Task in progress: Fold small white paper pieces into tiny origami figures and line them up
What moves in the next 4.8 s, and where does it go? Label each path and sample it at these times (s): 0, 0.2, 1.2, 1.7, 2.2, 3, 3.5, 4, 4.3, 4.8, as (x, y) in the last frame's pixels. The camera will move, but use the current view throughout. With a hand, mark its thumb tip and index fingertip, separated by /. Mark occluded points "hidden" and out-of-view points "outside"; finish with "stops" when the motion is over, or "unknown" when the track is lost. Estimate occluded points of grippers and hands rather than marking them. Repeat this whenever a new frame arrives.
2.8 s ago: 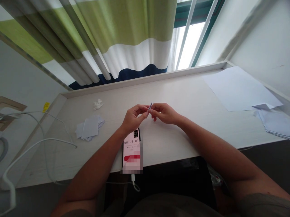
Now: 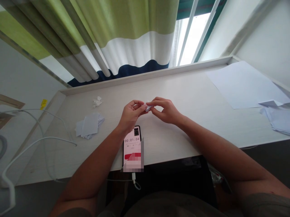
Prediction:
left hand: (148, 105)/(143, 105) (151, 109)/(141, 101) (155, 110)/(150, 114) (153, 109)/(149, 112) (152, 109)/(149, 110) (149, 106)/(147, 108) (153, 113)/(149, 117) (150, 109)/(147, 113) (151, 109)/(148, 110) (150, 107)/(148, 105)
right hand: (150, 109)/(145, 109) (147, 107)/(149, 105) (148, 105)/(152, 111) (148, 107)/(149, 109) (149, 106)/(149, 108) (149, 104)/(149, 106) (149, 105)/(151, 108) (151, 105)/(148, 101) (150, 105)/(148, 102) (151, 104)/(151, 104)

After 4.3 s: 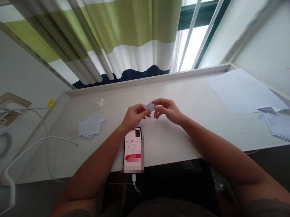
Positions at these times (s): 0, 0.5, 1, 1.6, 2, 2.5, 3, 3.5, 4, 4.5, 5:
left hand: (153, 111)/(150, 112) (152, 109)/(150, 108) (151, 110)/(147, 106) (151, 107)/(149, 108) (153, 110)/(150, 109) (153, 109)/(151, 110) (151, 108)/(146, 107) (151, 111)/(151, 104) (151, 109)/(151, 108) (153, 110)/(152, 111) (150, 106)/(152, 110)
right hand: (152, 107)/(150, 105) (153, 106)/(153, 106) (152, 110)/(153, 106) (151, 108)/(148, 103) (151, 108)/(151, 108) (150, 109)/(151, 108) (152, 108)/(153, 106) (150, 109)/(150, 106) (149, 109)/(151, 109) stops

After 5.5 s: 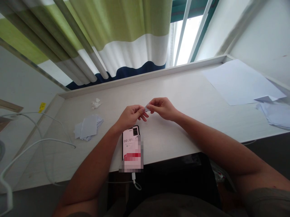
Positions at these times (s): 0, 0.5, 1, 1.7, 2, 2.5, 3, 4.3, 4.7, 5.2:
left hand: (148, 108)/(148, 114) (148, 107)/(149, 107) (148, 108)/(145, 104) (149, 110)/(144, 109) (148, 111)/(143, 105) (148, 109)/(145, 103) (147, 108)/(143, 102) (146, 105)/(144, 106) (147, 106)/(143, 107) (148, 107)/(146, 109)
right hand: (145, 107)/(148, 109) (146, 106)/(146, 105) (145, 106)/(145, 106) (145, 106)/(146, 105) (145, 106)/(145, 104) (145, 107)/(147, 108) (147, 109)/(144, 102) (145, 114)/(145, 109) (144, 116)/(145, 110) (144, 110)/(147, 111)

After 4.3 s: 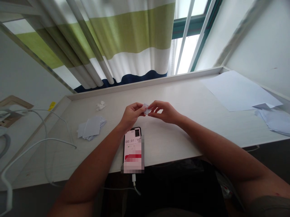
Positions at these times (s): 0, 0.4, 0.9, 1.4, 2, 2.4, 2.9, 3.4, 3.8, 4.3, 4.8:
right hand: (148, 116)/(148, 111) (147, 117)/(148, 112) (147, 111)/(150, 113) (148, 108)/(153, 111) (148, 110)/(151, 109) (148, 108)/(152, 110) (147, 108)/(153, 109) (147, 108)/(151, 109) (147, 108)/(150, 108) (147, 107)/(149, 109) (149, 108)/(149, 105)

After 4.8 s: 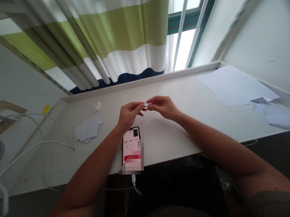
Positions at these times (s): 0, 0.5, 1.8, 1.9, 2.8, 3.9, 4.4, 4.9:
left hand: (146, 105)/(145, 105) (149, 107)/(145, 106) (149, 108)/(148, 107) (149, 108)/(148, 107) (149, 108)/(147, 108) (149, 107)/(151, 105) (150, 107)/(150, 104) (150, 110)/(150, 106)

